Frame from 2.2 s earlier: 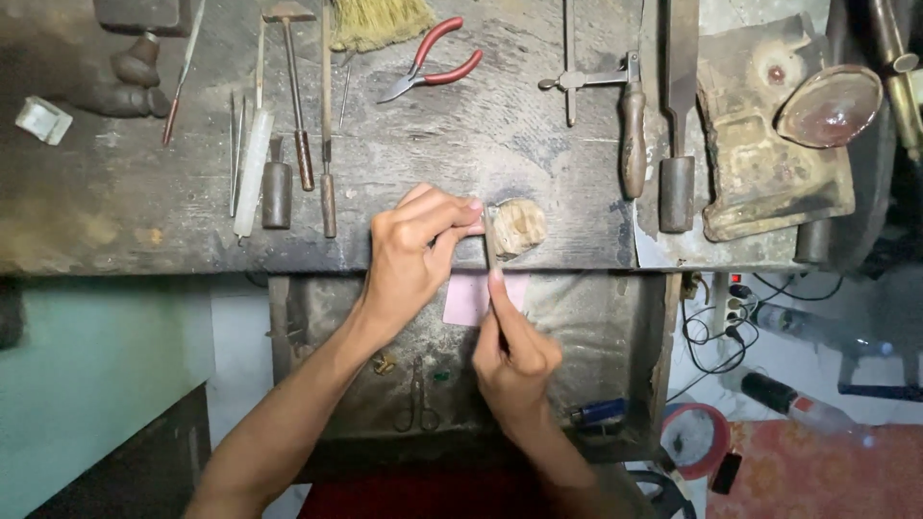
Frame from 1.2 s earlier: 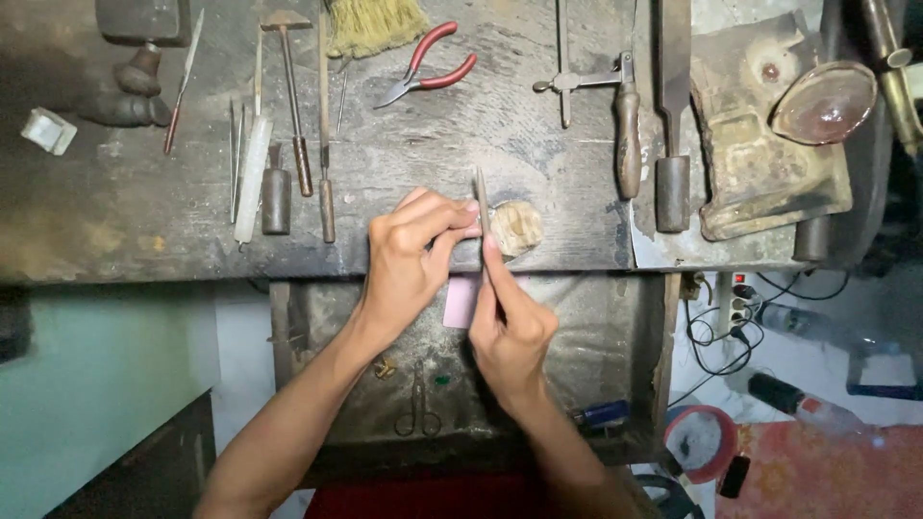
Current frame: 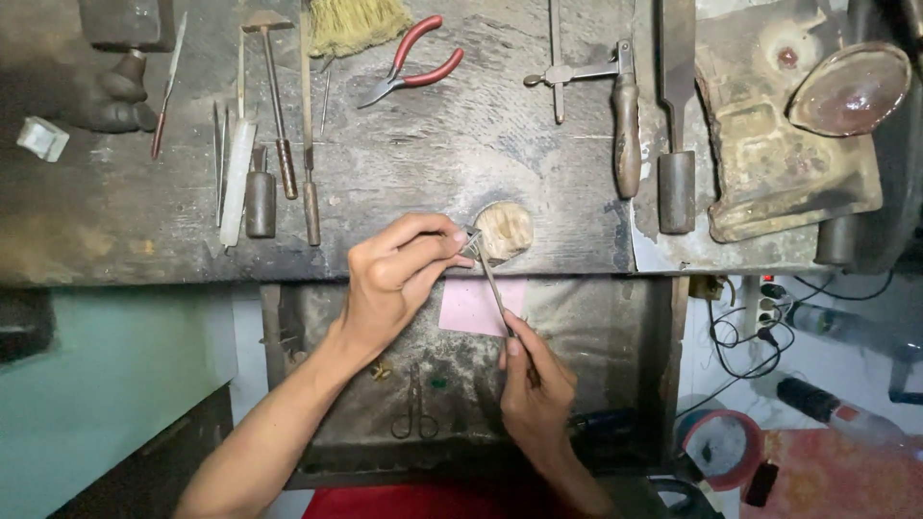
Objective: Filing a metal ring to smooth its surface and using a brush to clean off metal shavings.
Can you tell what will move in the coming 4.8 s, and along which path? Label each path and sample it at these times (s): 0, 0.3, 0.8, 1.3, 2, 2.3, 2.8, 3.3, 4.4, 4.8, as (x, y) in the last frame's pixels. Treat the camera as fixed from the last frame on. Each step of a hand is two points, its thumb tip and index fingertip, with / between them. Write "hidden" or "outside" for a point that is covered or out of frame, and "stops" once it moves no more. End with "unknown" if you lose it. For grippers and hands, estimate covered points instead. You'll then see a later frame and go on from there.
flat needle file with red handle: (500, 307) (493, 319) (481, 271) (489, 289) (478, 261) (491, 302) (477, 262) (492, 296) (479, 265) (478, 270)
right hand: (512, 344)/(508, 316) (498, 344)/(497, 315) (492, 301)/(484, 271) (489, 320)/(494, 288) (489, 292)/(480, 262) (494, 331)/(495, 298) (489, 297)/(485, 263) (503, 324)/(493, 292) (490, 296)/(481, 266) (489, 297)/(482, 264)

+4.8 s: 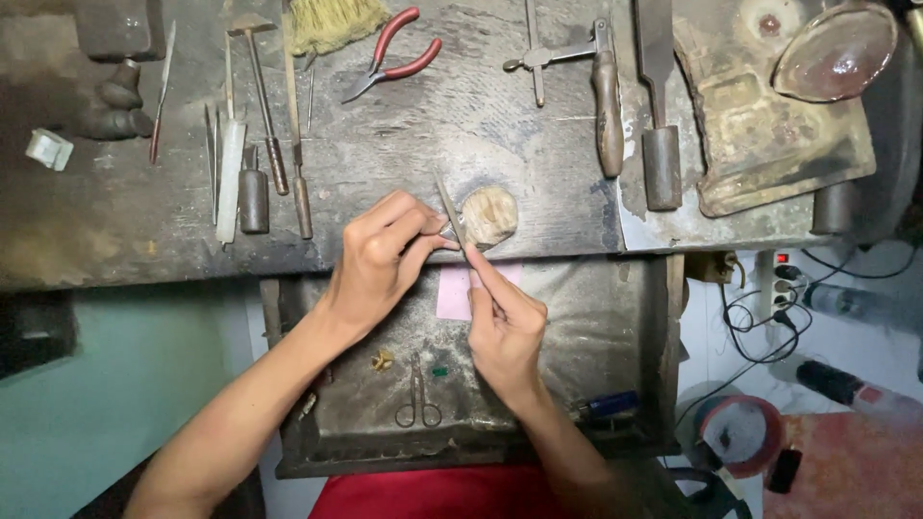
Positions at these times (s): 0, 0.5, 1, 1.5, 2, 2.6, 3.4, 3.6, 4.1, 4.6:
flat needle file with red handle: (466, 255) (481, 289) (499, 268) (484, 291) (490, 292) (474, 257) (487, 271) (477, 260) (467, 243) (482, 272)
left hand: (451, 232)/(437, 235) (450, 231)/(436, 236) (455, 230)/(438, 233) (446, 233)/(441, 216) stops
right hand: (479, 281)/(468, 249) (485, 311)/(478, 283) (505, 287)/(499, 252) (488, 306)/(478, 276) (505, 311)/(487, 283) (497, 285)/(467, 253) (505, 293)/(476, 265) (494, 283)/(473, 252) (487, 271)/(463, 238) (499, 303)/(474, 270)

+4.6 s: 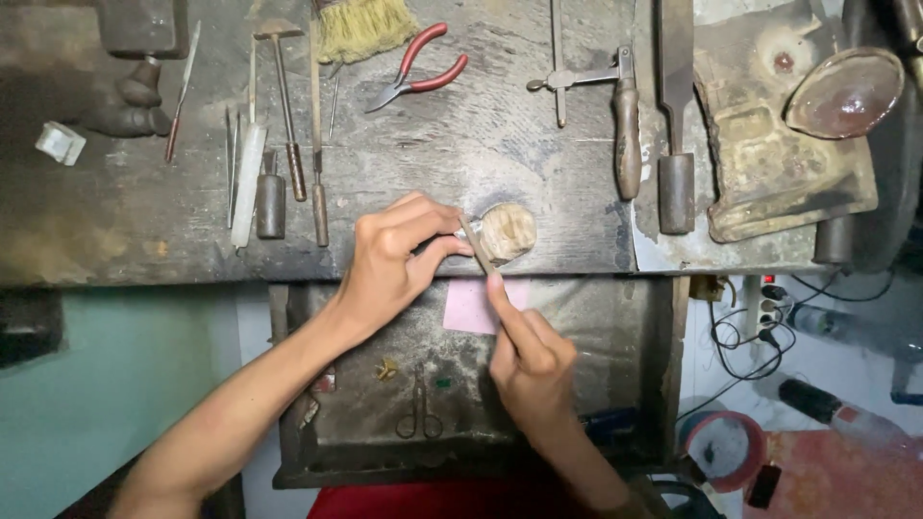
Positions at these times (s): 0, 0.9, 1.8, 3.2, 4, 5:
flat needle file with red handle: (498, 287) (500, 289) (501, 290) (505, 305) (506, 306) (488, 270)
right hand: (513, 318)/(490, 285) (513, 316)/(490, 285) (515, 318)/(492, 292) (516, 325)/(496, 293) (526, 327)/(501, 302) (502, 295)/(480, 263)

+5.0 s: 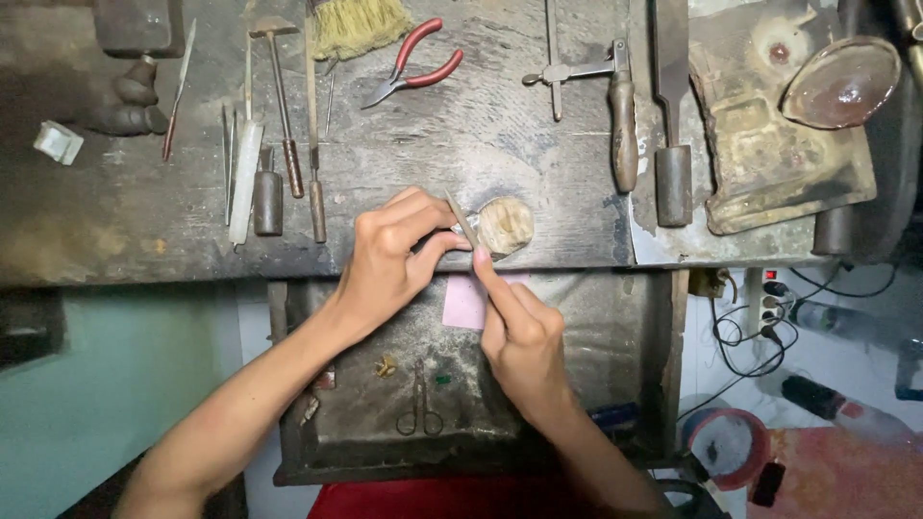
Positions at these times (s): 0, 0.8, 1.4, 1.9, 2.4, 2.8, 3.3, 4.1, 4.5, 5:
flat needle file with red handle: (485, 264) (481, 271) (487, 286) (490, 300) (489, 292) (495, 298) (482, 255) (488, 273) (492, 275) (474, 261)
right hand: (499, 289)/(476, 257) (485, 296)/(473, 261) (493, 310)/(484, 277) (483, 280)/(468, 247) (504, 325)/(486, 291) (499, 324)/(492, 288) (493, 283)/(479, 246) (495, 299)/(484, 265) (497, 303)/(488, 267) (489, 285)/(470, 254)

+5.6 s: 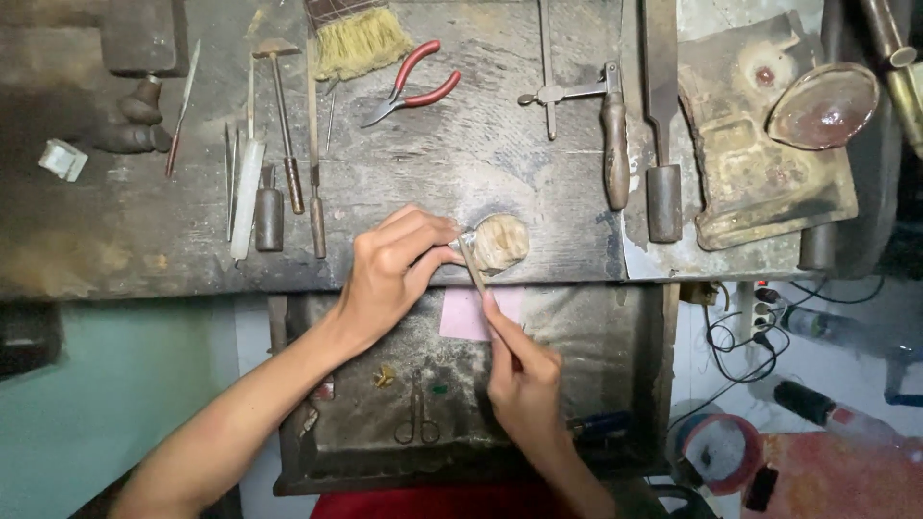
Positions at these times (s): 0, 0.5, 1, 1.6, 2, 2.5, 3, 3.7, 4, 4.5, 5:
square silver metal ring: (463, 241) (464, 245) (458, 269) (463, 290) (452, 280) (452, 297) (455, 306) (464, 297) stops
flat needle file with red handle: (490, 310) (542, 257) (552, 239) (550, 235) stops
yellow-handled paintbrush: (355, 27) (355, 27) (355, 27) (355, 27) (355, 27) (323, 25) (516, 303) (579, 304) (576, 293) stops
left hand: (467, 248)/(458, 244) (467, 252)/(459, 243) (462, 277)/(458, 275) (460, 289)/(469, 280) (464, 299)/(456, 289) (467, 314)/(445, 279) (471, 317)/(459, 282) (469, 312)/(456, 284) (474, 312)/(457, 272) (477, 315)/(454, 274) (473, 316)/(454, 279)
right hand: (499, 336)/(487, 306) (551, 288)/(549, 257) (564, 255)/(554, 245) (530, 156)/(529, 130) (415, 15)/outside (383, 64)/(359, 5) (535, 317)/(557, 289) (583, 316)/(618, 292) (580, 306)/(614, 282) (587, 301)/(665, 268) (588, 305)/(664, 272)

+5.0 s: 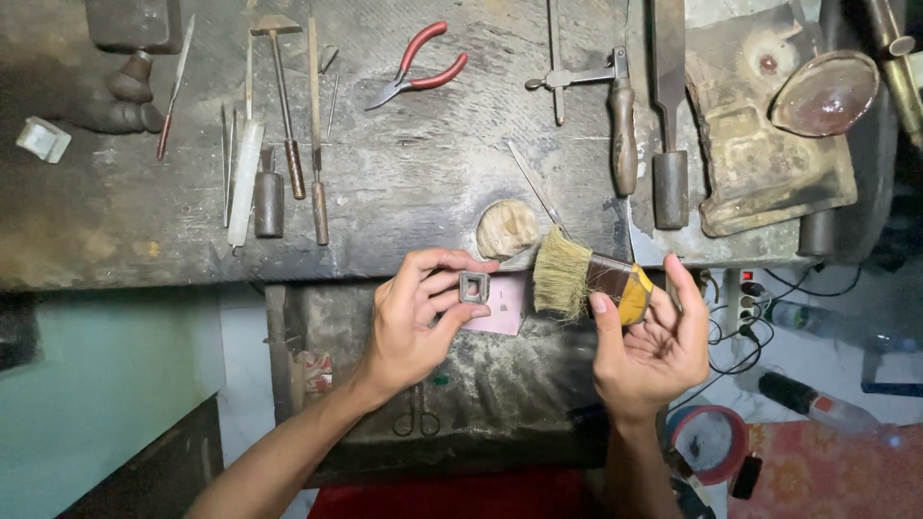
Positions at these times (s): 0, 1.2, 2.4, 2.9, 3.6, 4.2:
square silver metal ring: (475, 287) (480, 298) (495, 296) (501, 298) (484, 298) (477, 289)
yellow-handled paintbrush: (593, 278) (486, 56) (469, 63) stops
left hand: (484, 305)/(465, 267) (492, 325)/(469, 274) (450, 307)/(445, 331) (470, 333)/(437, 345) (491, 314)/(481, 258) (487, 304)/(470, 243)
right hand: (598, 293)/(676, 259) (505, 45)/(528, 27) (496, 299)/(506, 282) (495, 304)/(509, 281) (515, 291)/(523, 270) (582, 242)/(578, 231)

